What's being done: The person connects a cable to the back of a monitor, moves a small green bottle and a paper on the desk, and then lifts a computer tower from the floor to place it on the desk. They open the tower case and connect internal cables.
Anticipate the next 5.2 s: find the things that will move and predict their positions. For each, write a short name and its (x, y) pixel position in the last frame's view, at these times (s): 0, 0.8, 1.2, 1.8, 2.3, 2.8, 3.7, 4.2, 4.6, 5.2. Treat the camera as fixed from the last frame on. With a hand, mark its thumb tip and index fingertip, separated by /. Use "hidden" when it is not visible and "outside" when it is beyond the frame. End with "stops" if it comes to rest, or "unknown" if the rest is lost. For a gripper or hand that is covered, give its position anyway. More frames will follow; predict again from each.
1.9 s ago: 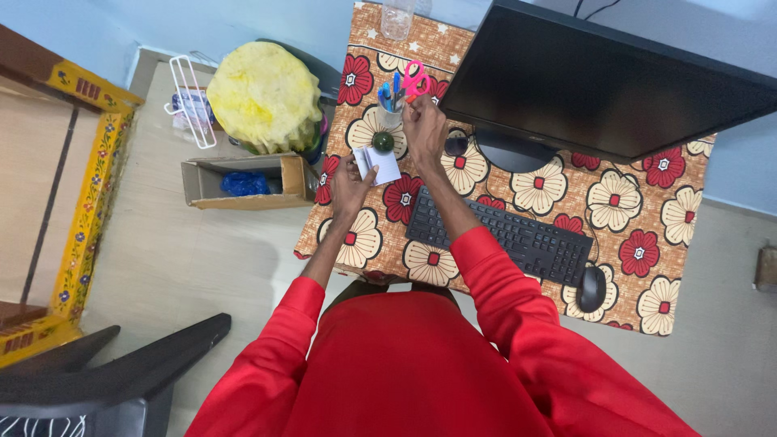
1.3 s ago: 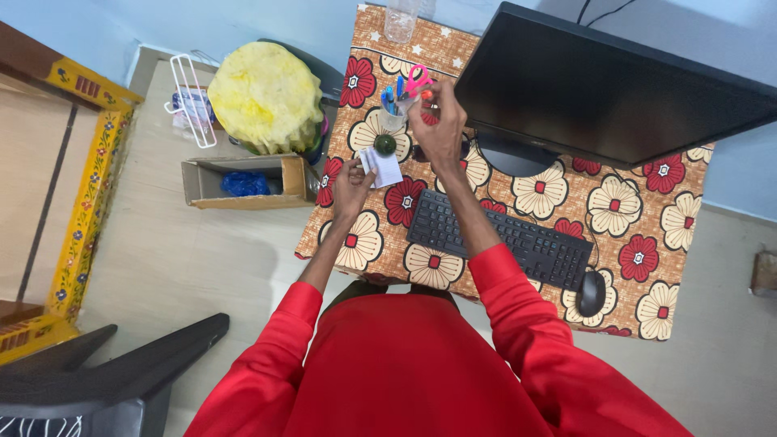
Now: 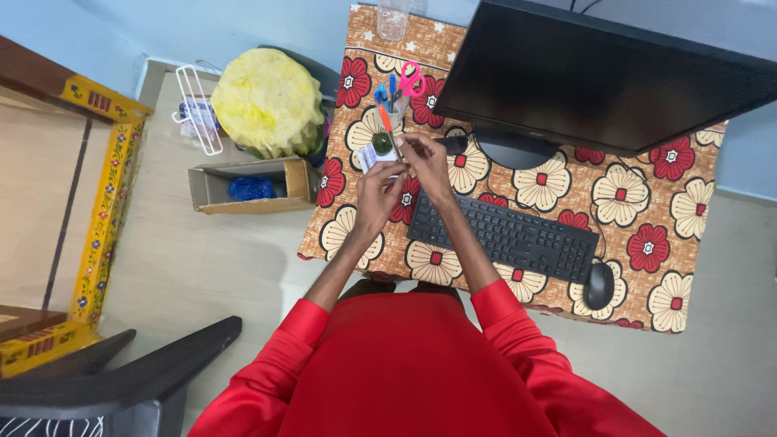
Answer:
pen with orange cap: (391, 134) (391, 149) (376, 156) hidden hidden hidden (375, 149) stops
round dark green paperweight: (381, 143) (381, 143) (381, 143) (381, 143) (384, 134) (401, 128) (399, 132) (395, 136) (393, 137) (391, 142)
left hand: (404, 174)/(407, 164) (368, 159)/(356, 147) (371, 161)/(368, 150) (376, 171)/(379, 155) (385, 182)/(377, 157) (387, 182)/(378, 158) (372, 173)/(367, 165) stops
right hand: (400, 144)/(397, 141) (396, 157)/(394, 151) (379, 163)/(380, 158) (407, 157)/(406, 147) (374, 142)/(388, 129) (394, 128)/(405, 121) (389, 137)/(402, 122) (388, 143)/(398, 124) (391, 155)/(403, 123) (373, 194)/(378, 172)

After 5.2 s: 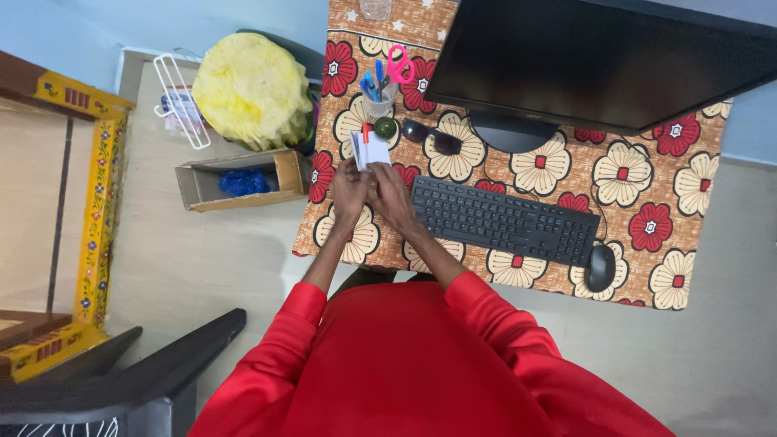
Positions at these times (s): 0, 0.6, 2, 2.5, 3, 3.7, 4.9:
pen with orange cap: (367, 143) (366, 151) (362, 161) stops
left hand: (364, 171)/(355, 159) (367, 180)/(356, 158) (416, 166)/(404, 138) (414, 166)/(402, 140) (411, 177)/(407, 159) (426, 223)/(419, 202) (414, 219)/(413, 202)
right hand: (366, 188)/(370, 165) (371, 183)/(370, 156) (469, 155)/(472, 129) (469, 148)/(469, 126) (490, 164)/(491, 145) (585, 252)/(610, 245) (598, 228)/(617, 219)

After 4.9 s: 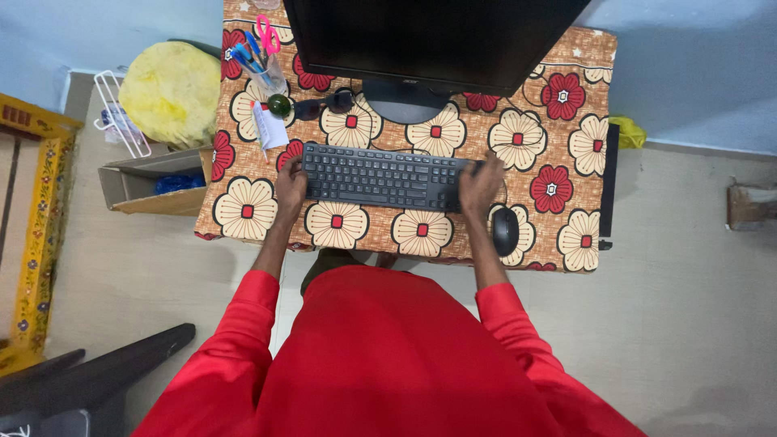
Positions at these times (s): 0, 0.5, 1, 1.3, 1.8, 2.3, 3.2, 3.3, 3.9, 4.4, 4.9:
pen with orange cap: (260, 131) (260, 131) (257, 137) (258, 135) (249, 129) (245, 127) (244, 126) (244, 126) hidden hidden (237, 126)
small notepad with colorful cover: (270, 126) (270, 126) (267, 130) (267, 127) (260, 126) (254, 125) (246, 124) (245, 124) (224, 113) stops
round dark green paperweight: (279, 106) (279, 106) (279, 106) (279, 106) (279, 106) (279, 106) (270, 113) (267, 115) (251, 104) stops
clear cup with pens and pink scissors: (266, 73) (266, 73) (266, 73) (266, 73) (266, 73) (266, 73) (266, 73) (266, 73) (258, 73) (260, 69) (250, 63)
left hand: (301, 172)/(301, 158) (303, 176)/(298, 160) (235, 138)/(235, 127) (239, 133)/(239, 118) (238, 137)/(237, 125) (233, 129)/(232, 125) (235, 128)/(231, 124) (235, 128)/(231, 124) (224, 90)/(214, 56) (257, 80)/(237, 48) (244, 71)/(232, 42)
right hand: (471, 163)/(487, 152) (376, 128)/(385, 121) (255, 140)/(260, 128) (239, 137)/(248, 129) (237, 136)/(240, 132) (239, 139)/(242, 132) (252, 117)/(258, 94) (250, 120)/(257, 94) (258, 76)/(270, 48) (259, 85)/(270, 52) (250, 76)/(262, 50)

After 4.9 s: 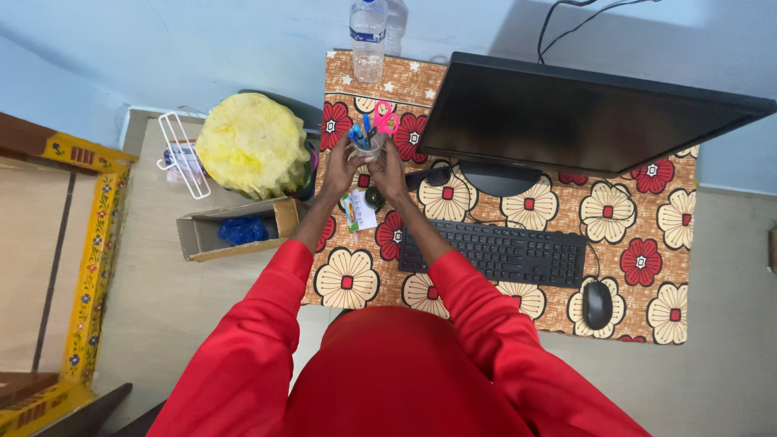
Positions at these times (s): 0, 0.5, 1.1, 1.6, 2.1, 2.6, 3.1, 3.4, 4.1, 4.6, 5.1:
clear cup with pens and pink scissors: (367, 146) (361, 130) stops
clear water bottle with blue cap: (368, 40) (368, 40) (364, 18) (368, 25) (368, 30) (352, 24) stops
left hand: (367, 158)/(356, 128) (337, 173)/(328, 166) (316, 216)/(314, 210) (313, 178)/(307, 169) (324, 94)/(309, 66) (327, 105)/(307, 73) (391, 163)/(381, 131) (422, 141)/(417, 114) (434, 141)/(423, 116) (454, 146)/(441, 116) (467, 263)/(463, 246)
right hand: (368, 160)/(381, 134) (390, 159)/(388, 133) (354, 13)/outside (360, 15)/outside (357, 33)/outside (351, 98)/(351, 59) (510, 197)/(525, 176) (669, 188)/(685, 177) (679, 176)/(663, 165) (685, 167)/(666, 157) (542, 280)/(542, 263)

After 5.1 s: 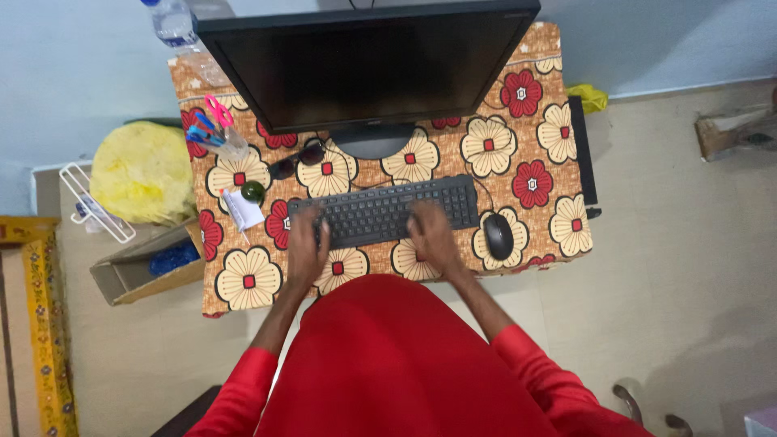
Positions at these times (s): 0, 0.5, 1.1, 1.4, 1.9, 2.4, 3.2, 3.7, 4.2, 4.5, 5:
black keyboard: (384, 212) (384, 212) (390, 201) (391, 198) (395, 202) (396, 202) (386, 207) stops
left hand: (325, 227)/(320, 212) (339, 281)/(350, 258) (319, 210)/(296, 192) (314, 206)/(296, 193) (316, 205)/(303, 189) (317, 206)/(301, 188) (350, 202)/(348, 179) (286, 187)/(270, 168) (271, 175)/(264, 163) (265, 175)/(245, 157) (265, 176)/(242, 154)
right hand: (414, 222)/(413, 206) (414, 266)/(407, 244) (457, 185)/(469, 168) (464, 183)/(482, 163) (472, 191)/(491, 173) (473, 187)/(493, 171) (352, 158)/(356, 154) (324, 158)/(326, 147) (318, 163)/(314, 141) (315, 165)/(308, 140) (309, 166)/(305, 139)

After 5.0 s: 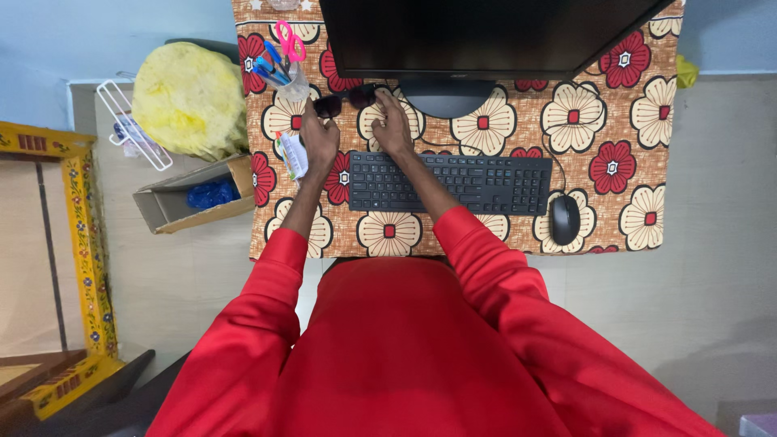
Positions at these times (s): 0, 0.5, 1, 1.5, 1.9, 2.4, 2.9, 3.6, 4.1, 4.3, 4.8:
left hand: (328, 125)/(306, 95) (291, 137)/(278, 112) (303, 179)/(284, 131) (304, 179)/(285, 131) (305, 185)/(270, 131) (302, 180)/(283, 131) (303, 183)/(284, 133) (369, 179)/(337, 131) (428, 191)/(409, 143) (450, 199)/(434, 150) (544, 215)/(529, 170)
right hand: (376, 121)/(377, 88) (360, 129)/(361, 103) (316, 152)/(310, 123) (311, 157)/(306, 126) (316, 160)/(312, 118) (312, 162)/(302, 123) (310, 161)/(304, 129) (404, 172)/(431, 142) (484, 192)/(517, 170) (513, 197)/(545, 176) (591, 216)/(632, 192)

